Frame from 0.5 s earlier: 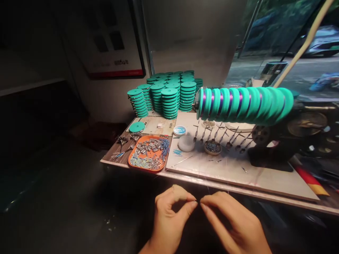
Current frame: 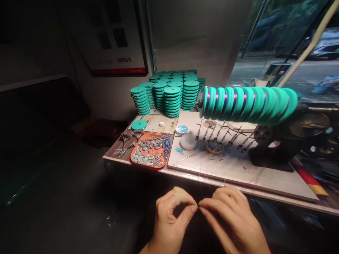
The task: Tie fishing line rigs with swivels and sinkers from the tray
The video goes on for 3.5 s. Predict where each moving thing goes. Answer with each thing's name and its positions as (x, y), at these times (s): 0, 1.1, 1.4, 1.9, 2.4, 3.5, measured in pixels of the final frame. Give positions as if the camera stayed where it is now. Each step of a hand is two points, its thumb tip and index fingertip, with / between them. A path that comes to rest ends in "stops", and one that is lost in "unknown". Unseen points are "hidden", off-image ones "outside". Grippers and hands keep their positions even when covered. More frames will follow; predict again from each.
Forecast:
thin fishing line: (202, 200) (201, 196) (201, 197) (201, 197) (200, 194) (201, 193)
left hand: (197, 205)/(198, 210) (192, 205)/(196, 208) (191, 205)/(196, 209) (189, 204)/(195, 209) (188, 204)/(195, 208) (186, 203)/(194, 209)

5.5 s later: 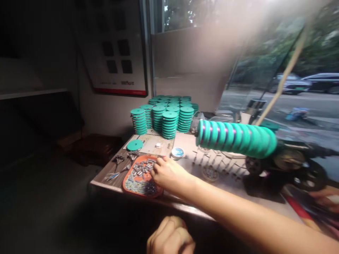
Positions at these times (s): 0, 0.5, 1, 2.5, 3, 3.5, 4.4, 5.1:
thin fishing line: hidden hidden hidden (193, 236) (192, 234) (191, 233) (179, 240) (185, 231)
small blue rig sleeve: hidden hidden hidden (189, 245) (186, 243) (184, 242) (185, 243) (194, 239)
right hand: (151, 177)/(153, 177) (283, 214)/(273, 210) (248, 247)/(225, 231) (196, 243)/(192, 247) (194, 239)/(190, 246) (195, 237)/(189, 244) (195, 241)/(192, 245) (201, 242)/(200, 244)

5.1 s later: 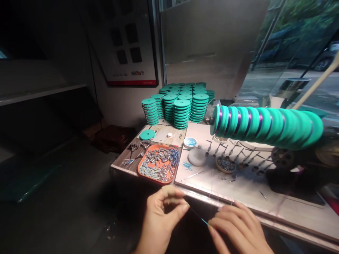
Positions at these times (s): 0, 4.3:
thin fishing line: (196, 214) (199, 191)
left hand: (187, 204)/(182, 197) (186, 215)/(196, 195)
right hand: (212, 225)/(211, 227) (202, 183)/(202, 191)

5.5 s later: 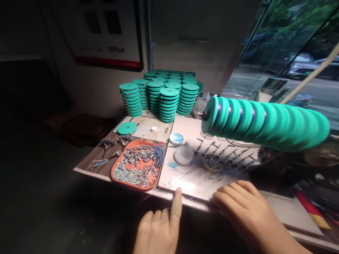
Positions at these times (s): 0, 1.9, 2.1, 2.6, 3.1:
thin fishing line: (195, 195) (232, 219) (236, 218) (231, 221) (230, 221)
left hand: (162, 221)/(177, 191) (233, 235)/(224, 228) (239, 224)/(229, 224) (235, 225)/(226, 229) (238, 234)/(222, 217)
right hand: (226, 199)/(217, 207) (246, 220)/(241, 228) (243, 229)/(240, 239) (241, 227)/(239, 238) (238, 228)/(236, 235)

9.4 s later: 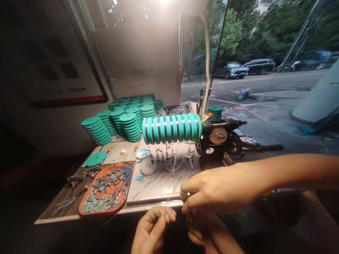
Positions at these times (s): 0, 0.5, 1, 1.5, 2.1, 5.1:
thin fishing line: (173, 209) (170, 210) (167, 211) (166, 213) (166, 213) (194, 213)
small blue rig sleeve: hidden hidden (165, 224) (166, 226) (167, 228) (193, 228)
right hand: (206, 208)/(191, 224) (188, 227)/(185, 235) (166, 222)/(164, 223) (164, 221)/(168, 227) (166, 222)/(168, 226) unknown

